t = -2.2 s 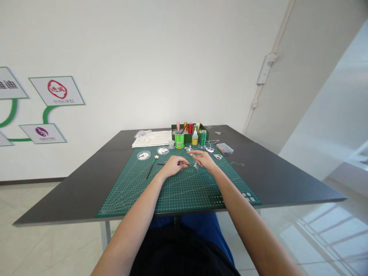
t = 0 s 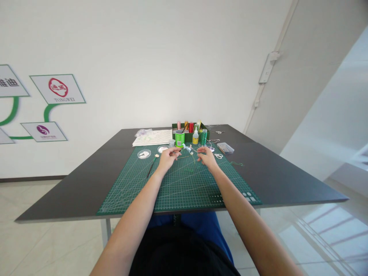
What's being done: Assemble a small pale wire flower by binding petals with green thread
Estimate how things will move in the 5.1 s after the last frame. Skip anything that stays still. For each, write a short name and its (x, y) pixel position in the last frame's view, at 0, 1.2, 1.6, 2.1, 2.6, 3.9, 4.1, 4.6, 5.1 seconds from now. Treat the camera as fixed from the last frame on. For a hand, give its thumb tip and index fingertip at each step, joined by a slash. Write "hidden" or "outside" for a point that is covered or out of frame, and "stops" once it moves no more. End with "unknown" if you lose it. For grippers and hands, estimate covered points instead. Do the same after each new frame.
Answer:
pale wire flower on a dark stem: (181, 150) (179, 154) (179, 156) (183, 160) (185, 163) (189, 164) (189, 162) (187, 156) (181, 152)
thin green thread: (195, 152) (182, 157) (182, 159) (185, 158) (186, 156) (192, 155) (192, 154) (193, 157) (187, 159)
left hand: (179, 154)/(181, 150) (178, 154)/(181, 151) (179, 156)/(182, 154) (181, 162)/(184, 160) (183, 165)/(186, 164) (188, 165)/(190, 165) (188, 164)/(190, 162) (185, 157)/(186, 155) (180, 154)/(183, 151)
right hand: (197, 155)/(198, 151) (187, 159)/(182, 158) (187, 162)/(181, 161) (189, 158)/(184, 159) (191, 155)/(186, 154) (193, 153)/(190, 153) (193, 154)/(190, 154) (192, 158)/(189, 156) (191, 160)/(187, 161)

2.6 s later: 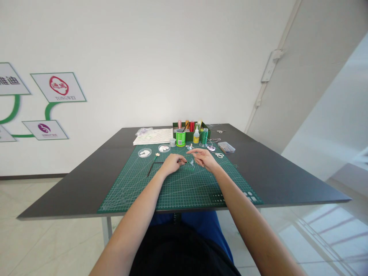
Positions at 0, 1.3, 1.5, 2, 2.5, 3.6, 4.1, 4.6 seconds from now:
pale wire flower on a dark stem: (186, 162) (190, 163) (190, 161) (188, 155) (182, 151) (179, 153) (184, 159) (186, 162)
left hand: (184, 164)/(187, 163) (189, 164)/(191, 164) (189, 163)/(190, 161) (186, 156)/(187, 154) (181, 153)/(184, 150) (177, 155)/(180, 152) (181, 160)/(186, 159) (183, 163)/(187, 162)
right hand: (192, 154)/(187, 154) (194, 152)/(191, 152) (194, 153)/(191, 153) (193, 157)/(190, 155) (191, 159)/(188, 160) (190, 159)/(187, 161) (190, 159)/(187, 160) (191, 157)/(186, 157)

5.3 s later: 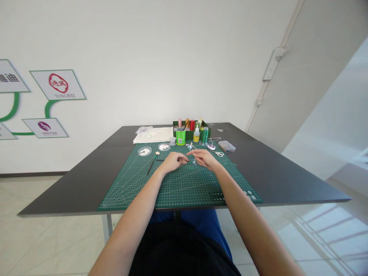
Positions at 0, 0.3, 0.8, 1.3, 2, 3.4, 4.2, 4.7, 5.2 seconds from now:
pale wire flower on a dark stem: (188, 161) (189, 161) (189, 161) (190, 162) (179, 145) (153, 138) (155, 137) (163, 138) (176, 142)
thin green thread: (187, 156) (189, 156) (189, 157) (194, 154) (198, 153) (205, 151) (239, 156) (254, 157) (233, 150)
left hand: (187, 162)/(189, 162) (187, 162)/(189, 161) (187, 162)/(191, 162) (188, 163)/(192, 162) (181, 150)/(182, 146) (155, 137)/(153, 134) (156, 139)/(155, 135) (163, 141)/(163, 137) (176, 146)/(177, 142)
right hand: (192, 154)/(186, 155) (194, 156)/(188, 157) (193, 155)/(189, 159) (194, 154)/(196, 154) (200, 155)/(200, 153) (207, 152)/(205, 152) (241, 157)/(241, 158) (260, 157)/(259, 157) (238, 152)/(236, 149)

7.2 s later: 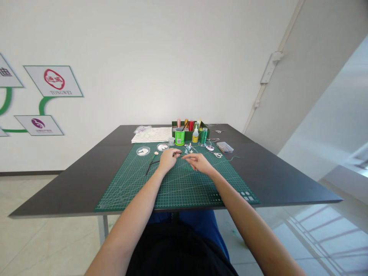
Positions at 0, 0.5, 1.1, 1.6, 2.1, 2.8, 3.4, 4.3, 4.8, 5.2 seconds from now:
pale wire flower on a dark stem: (181, 153) (181, 154) (181, 155) (182, 156) (182, 157) (183, 157) (185, 159) (186, 160) stops
thin green thread: (183, 158) (183, 158) (184, 158) (184, 157) (184, 156) (185, 154) (187, 153) (189, 152) stops
left hand: (178, 155)/(183, 153) (178, 156)/(183, 154) (179, 157)/(183, 155) (179, 157)/(184, 156) (179, 157)/(184, 157) (180, 158)/(184, 158) (181, 160)/(186, 160) (183, 161)/(187, 160) stops
right hand: (186, 160)/(181, 160) (186, 160)/(182, 160) (186, 159)/(183, 160) (186, 158)/(183, 159) (187, 158)/(183, 157) (188, 156)/(184, 155) (190, 154)/(186, 152) stops

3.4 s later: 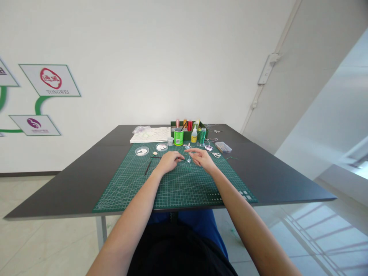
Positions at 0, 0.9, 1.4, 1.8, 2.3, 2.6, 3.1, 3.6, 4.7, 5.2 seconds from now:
pale wire flower on a dark stem: (184, 159) (185, 160) (186, 160) (186, 161) (187, 161) (187, 160) (186, 156) (183, 150) (178, 153) (182, 157)
left hand: (180, 160)/(185, 160) (182, 161)/(186, 160) (183, 161)/(186, 161) (183, 162)/(187, 161) (185, 162)/(187, 160) (185, 161)/(189, 159) (183, 157)/(188, 156) (180, 153)/(184, 151) (175, 154)/(179, 153) (177, 158)/(183, 158)
right hand: (189, 154)/(185, 152) (191, 152)/(186, 150) (191, 152)/(187, 150) (191, 152)/(187, 150) (191, 152)/(187, 150) (191, 153)/(186, 152) (192, 159)/(185, 155) (188, 157)/(185, 157) (188, 160)/(186, 163) (190, 157)/(185, 156)

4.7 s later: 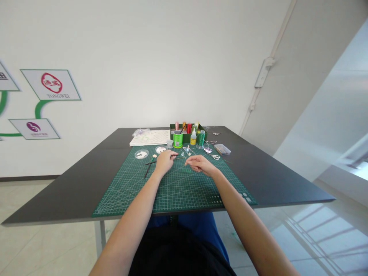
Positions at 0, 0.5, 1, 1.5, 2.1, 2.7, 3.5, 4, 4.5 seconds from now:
pale wire flower on a dark stem: (177, 156) (181, 160) (183, 163) (186, 164) (187, 162) (183, 155) (171, 145) (166, 145) (163, 143)
thin green thread: (185, 163) (184, 158) (187, 155) (187, 154) (186, 156) (192, 154) (191, 155) (187, 157) (187, 157)
left hand: (174, 157)/(179, 156) (177, 161)/(182, 161) (180, 163)/(185, 164) (183, 165)/(185, 163) (184, 163)/(188, 162) (182, 157)/(184, 155) (173, 150)/(173, 145) (167, 147)/(167, 144) (164, 146)/(164, 143)
right hand: (188, 163)/(185, 166) (189, 160)/(184, 158) (191, 156)/(185, 153) (192, 155)/(186, 153) (191, 161)/(184, 157) (192, 157)/(189, 156) (194, 158)/(192, 156) (191, 160)/(188, 159) (191, 160)/(188, 159)

